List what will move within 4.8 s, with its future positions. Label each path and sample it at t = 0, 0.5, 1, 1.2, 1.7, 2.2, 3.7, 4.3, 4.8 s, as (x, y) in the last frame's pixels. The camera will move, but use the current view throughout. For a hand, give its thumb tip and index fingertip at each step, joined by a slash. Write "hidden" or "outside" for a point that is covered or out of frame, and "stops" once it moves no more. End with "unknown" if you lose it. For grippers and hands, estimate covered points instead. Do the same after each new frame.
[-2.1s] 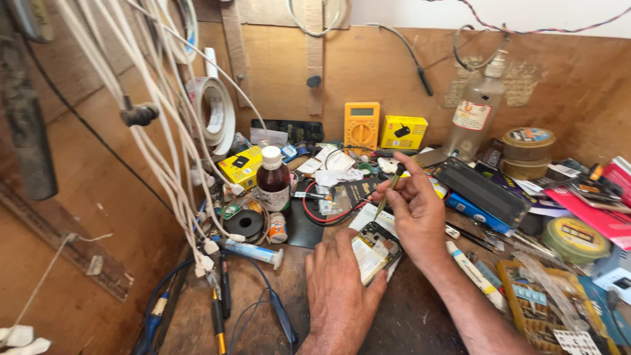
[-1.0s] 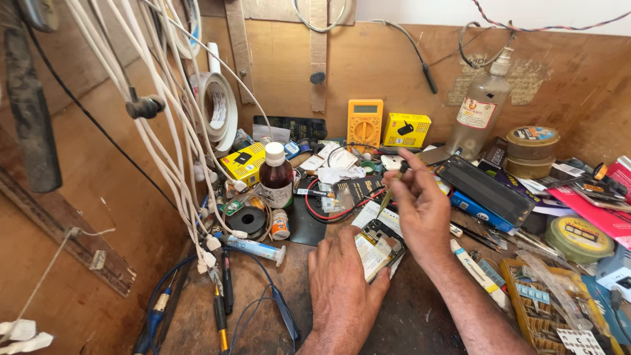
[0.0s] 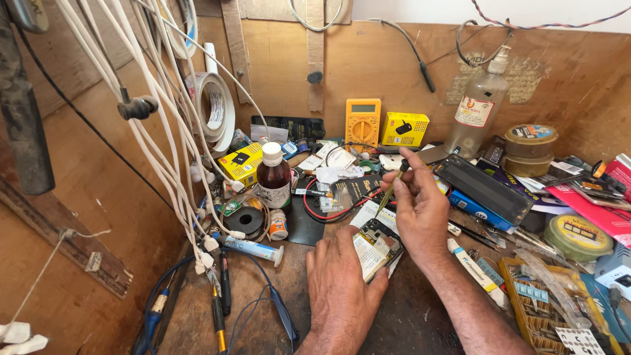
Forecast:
opened smartphone with exposed battery: (371, 250) (372, 251) (371, 253) (373, 253) (341, 268) (388, 246) (371, 249) stops
brass-coloured precision screwdriver: (391, 188) (393, 188) (416, 191) (429, 202) (453, 211) (469, 209) (412, 189) (415, 190) (398, 189)
small black plastic phone board cover: (382, 232) (382, 232) (382, 235) (385, 234) hidden hidden (391, 226) (392, 225) (384, 225)
left hand: (383, 275)/(355, 227) (383, 274)/(354, 228) (382, 276)/(355, 228) (390, 273)/(355, 227) (412, 246)/(409, 240) (393, 237)/(385, 216) (377, 277)/(349, 217) (378, 278)/(354, 218) (377, 278)/(350, 222)
right hand: (394, 184)/(401, 152) (389, 189)/(404, 151) (414, 191)/(438, 153) (428, 199)/(450, 162) (447, 210)/(472, 174) (470, 203)/(499, 178) (407, 191)/(427, 159) (414, 190)/(436, 159) (391, 193)/(408, 163)

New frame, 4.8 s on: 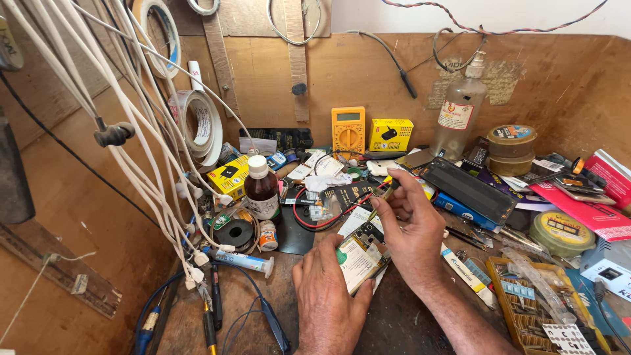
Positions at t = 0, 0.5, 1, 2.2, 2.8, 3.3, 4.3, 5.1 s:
brass-coloured precision screwdriver: (383, 198) (410, 195) (437, 206) (391, 184) (381, 186) (367, 186) (362, 189) (367, 186)
small black plastic phone board cover: (371, 234) (375, 235) (377, 236) (368, 213) (362, 217) (358, 217) stops
left hand: (368, 287)/(338, 233) (368, 285)/(339, 237) (368, 280)/(343, 240) (367, 244)/(363, 208) (367, 244)/(365, 208) (366, 245)/(365, 213) (365, 249)/(355, 211) (364, 249)/(362, 214)
right hand: (377, 202)/(390, 172) (408, 197)/(441, 160) (433, 206)/(470, 178) (388, 185)/(416, 149) (376, 187)/(402, 152) (359, 193)/(376, 155) (350, 198)/(362, 160) (360, 192)/(373, 152)

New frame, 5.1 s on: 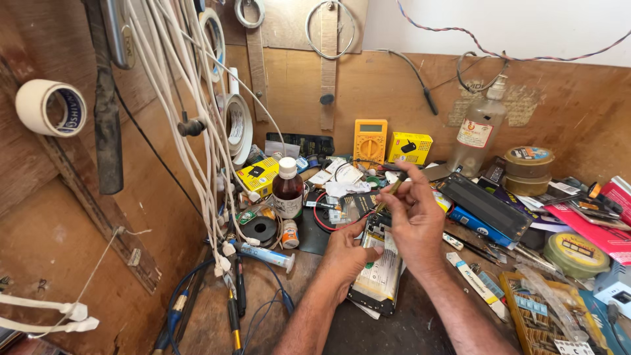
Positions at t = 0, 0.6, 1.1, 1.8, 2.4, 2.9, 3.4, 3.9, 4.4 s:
brass-coloured precision screwdriver: (391, 191) (387, 198) (385, 196) (385, 196) (388, 196) (413, 197) (448, 204) (438, 211) (429, 203)
right hand: (384, 197)/(400, 161) (386, 188)/(395, 163) (389, 186)/(394, 157) (391, 186)/(395, 155) (393, 186)/(401, 155) (423, 192)/(435, 162) (458, 197)/(478, 173) (434, 212)/(448, 187) (427, 202)/(451, 175)

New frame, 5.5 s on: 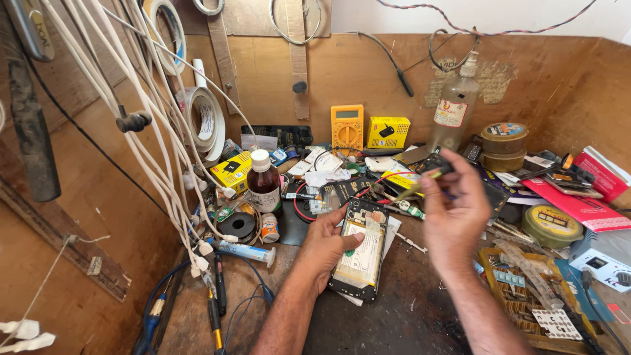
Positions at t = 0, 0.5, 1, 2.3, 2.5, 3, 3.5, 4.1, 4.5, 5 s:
opened smartphone with exposed battery: (361, 248) (361, 249) (406, 226) (347, 238) (347, 248) (351, 253) stops
brass-coloured precision screwdriver: (418, 186) (441, 223) (457, 228) (454, 229) (453, 228) (452, 220) (401, 212) (396, 211) (404, 208) (391, 215)
small black plastic phone board cover: (369, 208) (369, 210) hidden (413, 263) (413, 263) (413, 263) (413, 263) (413, 263) (413, 263) hidden
left hand: (362, 240)/(358, 208) (363, 241)/(359, 209) (380, 243)/(409, 214) (356, 228)/(357, 192) (354, 236)/(346, 202) (352, 239)/(353, 214) stops
right hand: (427, 179)/(444, 154) (438, 216)/(452, 194) (462, 216)/(484, 198) (457, 218)/(479, 201) (455, 219)/(476, 200) (451, 220)/(475, 194) (386, 219)/(387, 213) (377, 221)/(381, 220) (380, 213)/(381, 211) (368, 219)/(366, 215)

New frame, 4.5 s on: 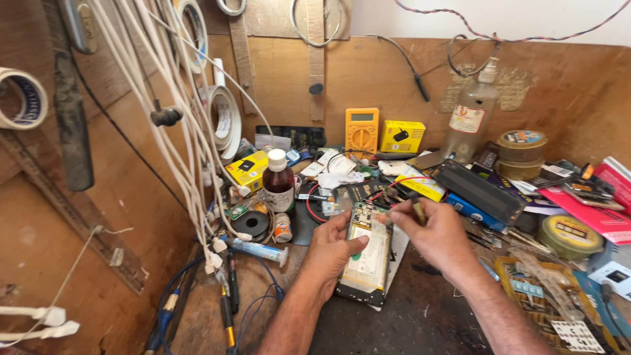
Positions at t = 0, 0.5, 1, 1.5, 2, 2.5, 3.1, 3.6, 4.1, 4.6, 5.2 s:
brass-coloured precision screwdriver: (419, 212) (406, 219) (417, 211) (409, 221) (404, 216) (401, 213) (386, 211) (392, 212) (407, 215) (402, 214) (396, 224)
right hand: (395, 216)/(395, 215) (382, 222)/(380, 218) (389, 214)/(389, 213) (382, 223)/(379, 220) (383, 220)/(382, 220) (377, 224)/(380, 222) (375, 220)/(381, 219) (378, 220)/(388, 221) (384, 221)/(388, 220) (380, 226)/(386, 222) (380, 229)/(385, 223)

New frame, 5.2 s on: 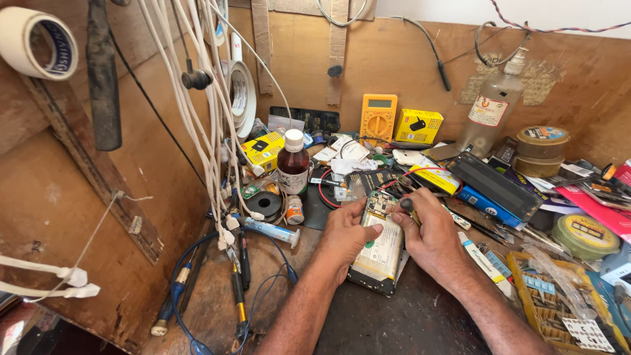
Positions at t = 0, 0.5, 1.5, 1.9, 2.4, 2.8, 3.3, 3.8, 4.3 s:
brass-coloured precision screwdriver: (412, 213) (416, 215) (422, 219) (423, 220) (423, 220) (440, 214) (437, 212) (438, 213) (428, 215)
right hand: (396, 217)/(401, 211) (398, 220)/(402, 216) (402, 223)/(405, 221) (403, 223)/(404, 222) (402, 223)/(405, 221) (410, 216)/(409, 213) (404, 221)/(406, 215) stops

